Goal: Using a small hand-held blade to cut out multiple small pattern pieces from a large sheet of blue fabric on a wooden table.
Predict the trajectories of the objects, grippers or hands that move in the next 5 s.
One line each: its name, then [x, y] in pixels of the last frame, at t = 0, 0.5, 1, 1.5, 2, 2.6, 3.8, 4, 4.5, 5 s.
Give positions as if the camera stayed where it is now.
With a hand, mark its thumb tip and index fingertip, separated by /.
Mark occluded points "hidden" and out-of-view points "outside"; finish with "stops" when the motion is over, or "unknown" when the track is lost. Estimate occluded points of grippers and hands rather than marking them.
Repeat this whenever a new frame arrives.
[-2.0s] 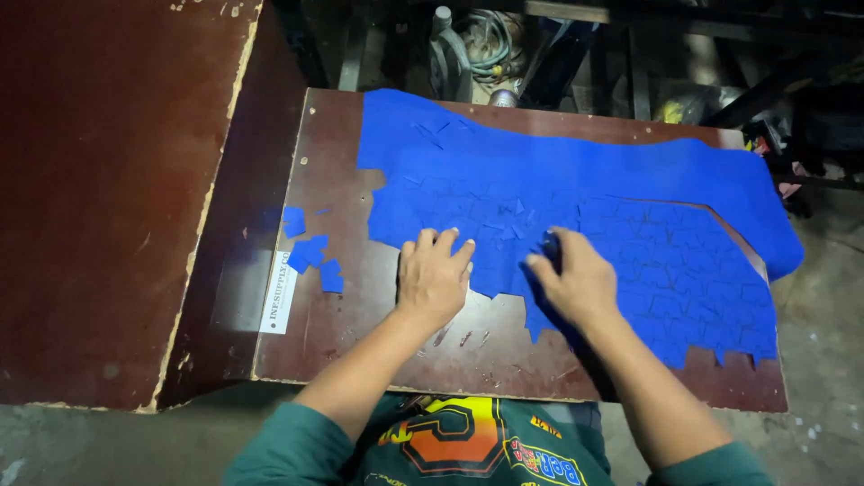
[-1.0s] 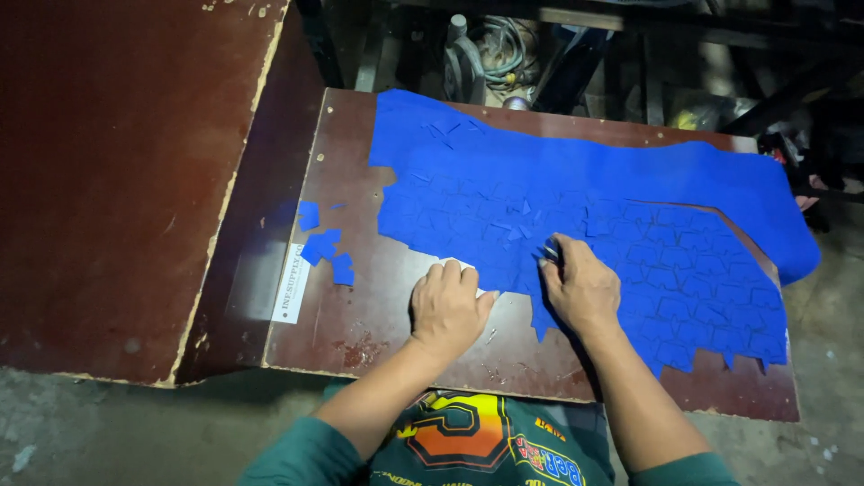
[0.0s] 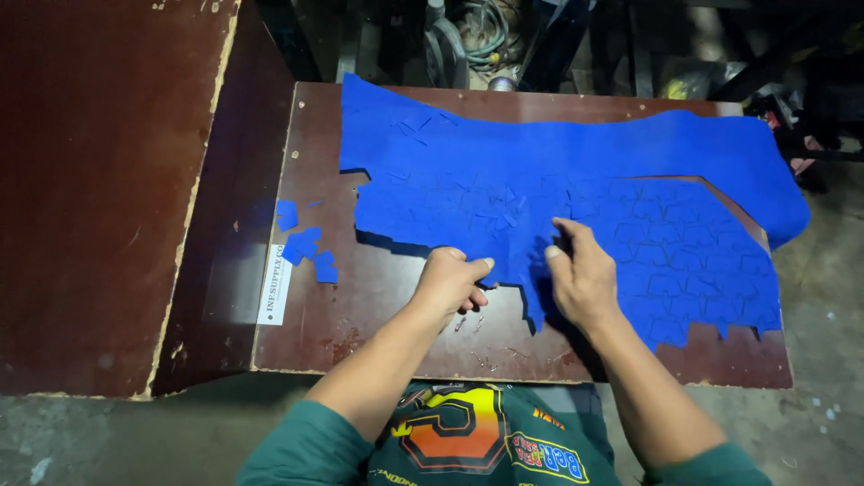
small dark snipping blade: [559, 243] [516, 321] [509, 304] [506, 296] [506, 294] [505, 291] stops
left hand: [490, 263]/[479, 268] [490, 252]/[483, 263] [486, 264]/[478, 271] [485, 264]/[479, 271] [486, 262]/[478, 272] [486, 260]/[481, 274] [485, 263]/[482, 279] stops
right hand: [555, 246]/[557, 220] [515, 302]/[495, 305] [509, 292]/[491, 293] [507, 291]/[488, 293] [508, 290]/[490, 292] stops

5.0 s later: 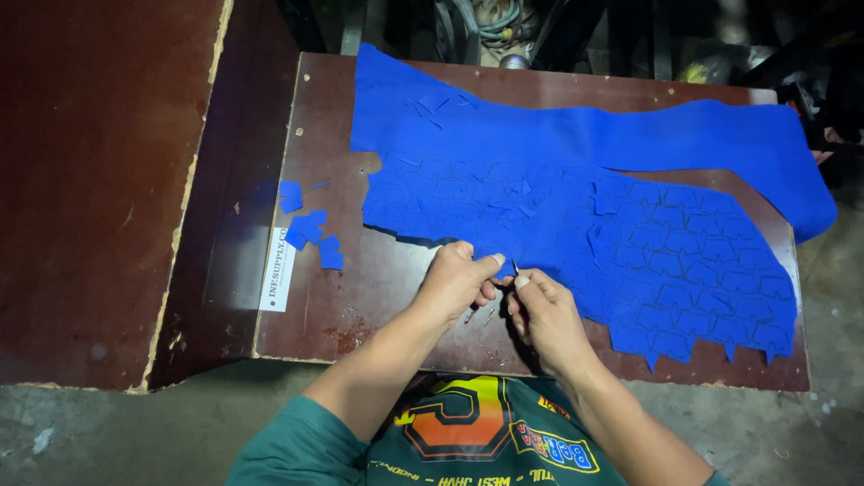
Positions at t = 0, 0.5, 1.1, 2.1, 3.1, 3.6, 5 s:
large blue fabric sheet: [570, 192] [570, 193] [570, 192] [575, 201] [590, 214] stops
small dark snipping blade: [518, 279] [517, 279] [517, 275] [590, 239] [516, 284] [515, 283] [555, 284]
right hand: [517, 278]/[501, 283] [517, 280]/[500, 283] [515, 272]/[499, 283] [596, 242]/[580, 234] [514, 283]/[495, 300] [513, 282]/[497, 301] [558, 280]/[540, 279]

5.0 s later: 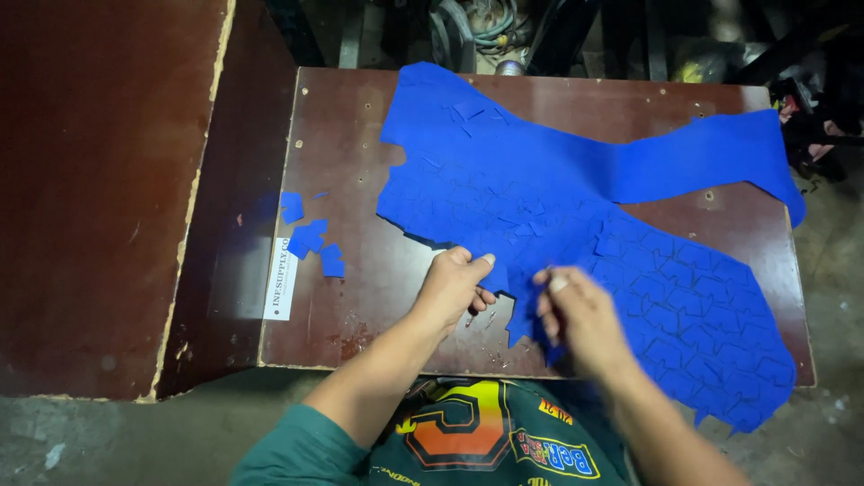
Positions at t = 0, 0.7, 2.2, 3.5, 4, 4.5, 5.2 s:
large blue fabric sheet: [583, 219] [581, 229] [560, 222] [557, 221] stops
small dark snipping blade: [552, 283] [514, 270] [504, 264] [503, 262] [500, 260] [498, 258] [493, 256]
left hand: [491, 257]/[488, 267] [480, 253]/[483, 255] [483, 262]/[483, 263] [477, 262]/[479, 261] [478, 259]/[479, 261] [478, 263]/[481, 264] [476, 266]/[479, 268]
right hand: [555, 280]/[537, 280] [520, 271]/[509, 285] [509, 263]/[504, 283] [509, 264]/[500, 281] [506, 261]/[500, 279] [504, 261]/[497, 278] [499, 258]/[493, 276]

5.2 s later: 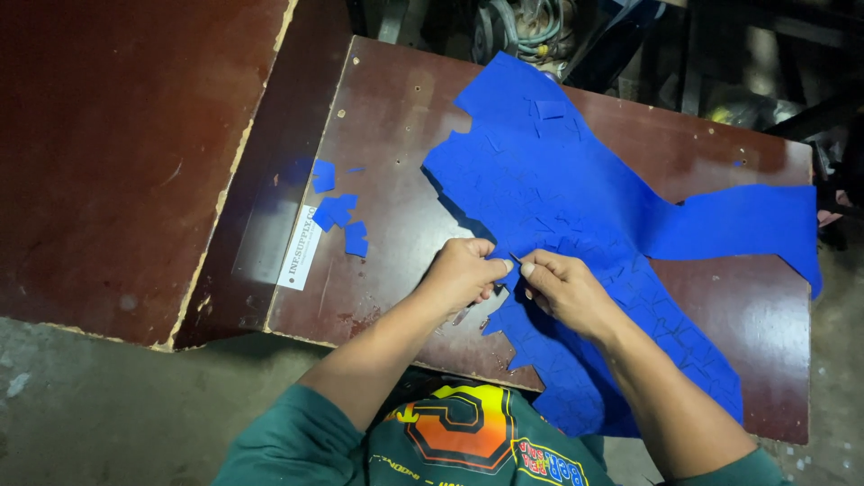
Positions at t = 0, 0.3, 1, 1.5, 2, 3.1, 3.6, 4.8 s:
left hand: [502, 269]/[504, 272] [501, 270]/[503, 273] [501, 261]/[501, 271] [501, 262]/[502, 273] [500, 264]/[501, 272] [495, 267]/[500, 277] [500, 268]/[502, 280] [503, 243]/[504, 248]
right hand: [526, 266]/[516, 282] [525, 267]/[513, 282] [524, 267]/[513, 282] [523, 266]/[512, 280] [522, 266]/[511, 280] [519, 264]/[511, 276] [516, 260]/[509, 271] [536, 256]/[518, 254]

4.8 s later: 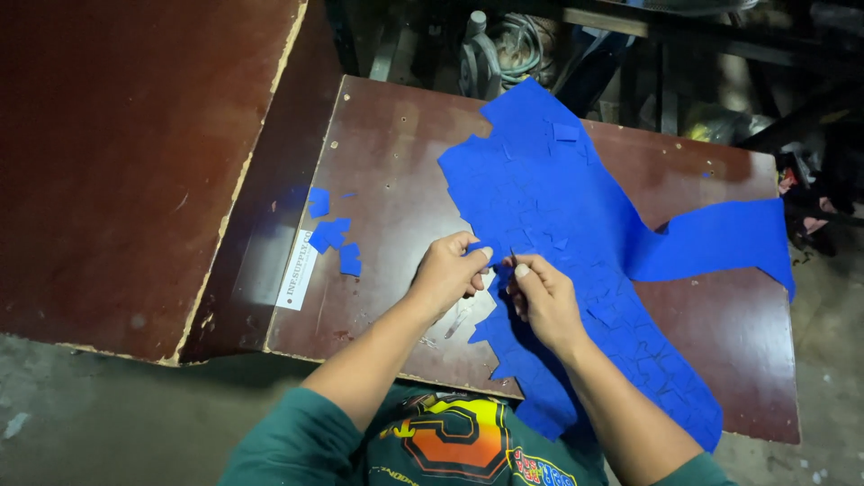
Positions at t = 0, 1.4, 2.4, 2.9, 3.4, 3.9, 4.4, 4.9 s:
small dark snipping blade: [516, 266] [508, 268] [508, 266] [510, 264] [531, 261] [536, 259] [508, 282] [511, 286]
left hand: [489, 258]/[490, 262] [489, 256]/[490, 266] [491, 261]/[489, 274] [493, 267]/[491, 279] [487, 278]/[497, 259] [497, 266]/[493, 267] [490, 265]/[488, 267] [481, 260]/[482, 259]
right hand: [521, 269]/[504, 268] [512, 271]/[496, 275] [513, 269]/[498, 277] [514, 269]/[499, 276] [510, 276]/[513, 262] [518, 265]/[520, 260] [512, 283]/[495, 281] [514, 284]/[495, 284]

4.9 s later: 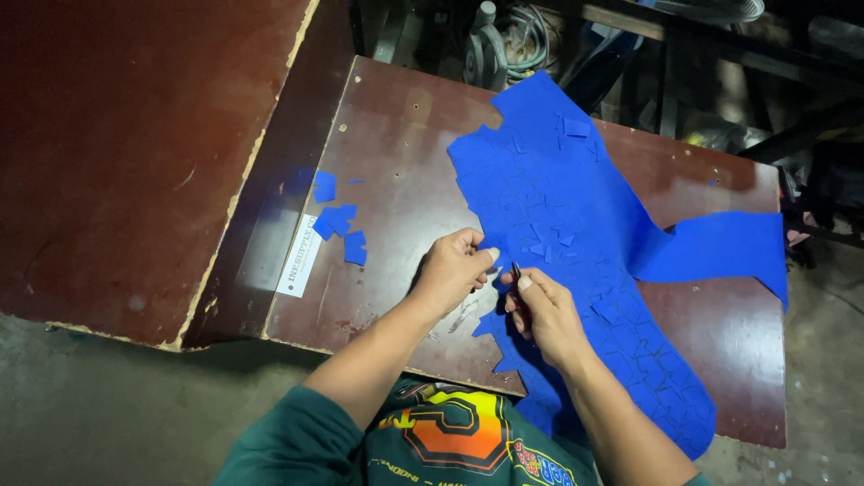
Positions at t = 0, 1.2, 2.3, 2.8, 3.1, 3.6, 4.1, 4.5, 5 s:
left hand: [491, 255]/[491, 254] [493, 262]/[493, 252] [496, 266]/[497, 258] [498, 273]/[501, 263] [497, 272]/[499, 263] [499, 273]/[501, 263] [499, 273]/[502, 265] [499, 267]/[501, 262] [487, 256]/[491, 244]

